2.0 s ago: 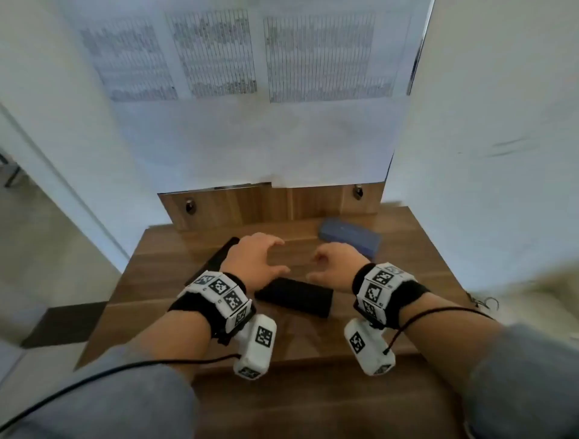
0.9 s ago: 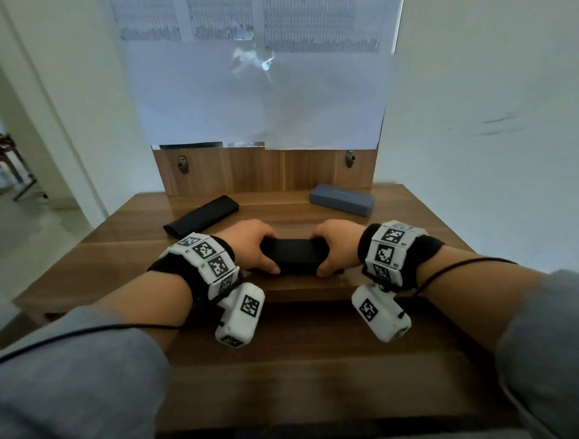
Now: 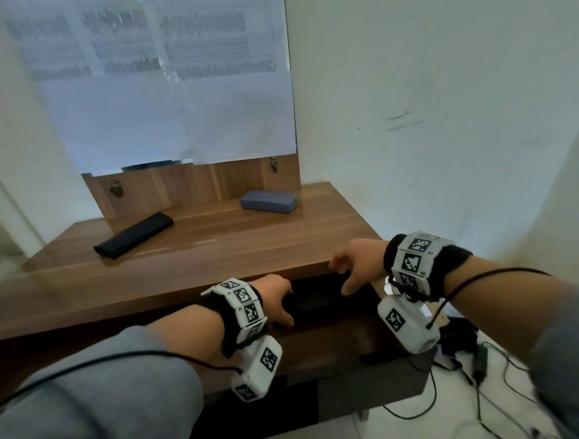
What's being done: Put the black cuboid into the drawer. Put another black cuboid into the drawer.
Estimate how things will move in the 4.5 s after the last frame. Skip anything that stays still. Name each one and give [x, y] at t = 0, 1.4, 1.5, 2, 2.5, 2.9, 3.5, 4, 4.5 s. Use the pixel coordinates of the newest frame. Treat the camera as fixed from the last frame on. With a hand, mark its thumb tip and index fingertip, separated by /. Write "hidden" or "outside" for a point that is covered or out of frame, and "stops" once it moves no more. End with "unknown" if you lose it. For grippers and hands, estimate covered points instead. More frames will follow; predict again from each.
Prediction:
black cuboid case: [318, 297] [298, 304] [302, 296] stops
slim black cuboid case: [134, 234] [134, 234] [134, 234] [140, 235] [169, 241] [235, 260] [313, 316] [323, 318] [321, 322]
left hand: [295, 320]/[290, 294] [211, 236]/[212, 234] [177, 231]/[172, 225] [133, 252]/[115, 255] [158, 257]/[147, 252] [210, 279]/[213, 257] [295, 332]/[290, 303] [305, 334]/[298, 310] [304, 316]/[291, 305]
right hand: [340, 291]/[330, 265] [285, 313]/[278, 309] [265, 305]/[259, 305] [206, 274]/[211, 278] [210, 251]/[211, 245] [260, 272]/[255, 239] [347, 322]/[331, 292] [350, 327]/[351, 306] [332, 305]/[324, 289]

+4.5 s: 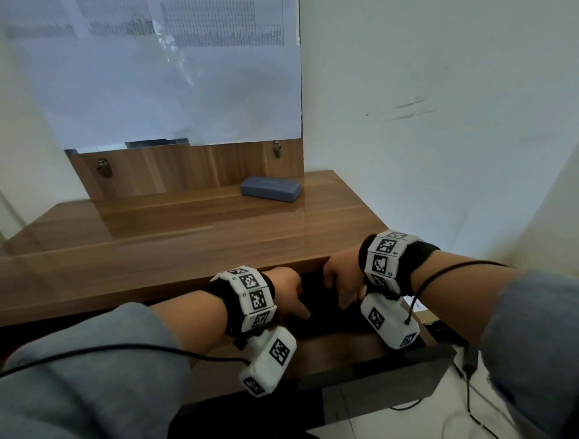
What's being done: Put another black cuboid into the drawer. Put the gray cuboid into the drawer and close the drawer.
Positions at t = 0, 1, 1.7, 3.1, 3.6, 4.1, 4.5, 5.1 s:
gray cuboid case: [271, 188] [266, 186] [264, 211] [340, 346] [335, 353] hidden hidden hidden
wooden drawer with black front: [222, 385] [222, 385] [222, 385] [222, 385] [222, 385] [222, 385] [201, 353] [205, 319]
left hand: [310, 312]/[295, 300] [248, 191]/[244, 194] [246, 223]/[237, 198] [309, 372]/[297, 347] [303, 344]/[291, 334] [209, 406]/[204, 351] [171, 372]/[184, 290] [173, 314]/[175, 270]
right hand: [340, 302]/[330, 284] [273, 198]/[291, 178] [280, 227]/[288, 209] [383, 346]/[359, 318] [319, 346]/[319, 323] [250, 406]/[246, 366] [249, 356]/[234, 319] [238, 297]/[219, 263]

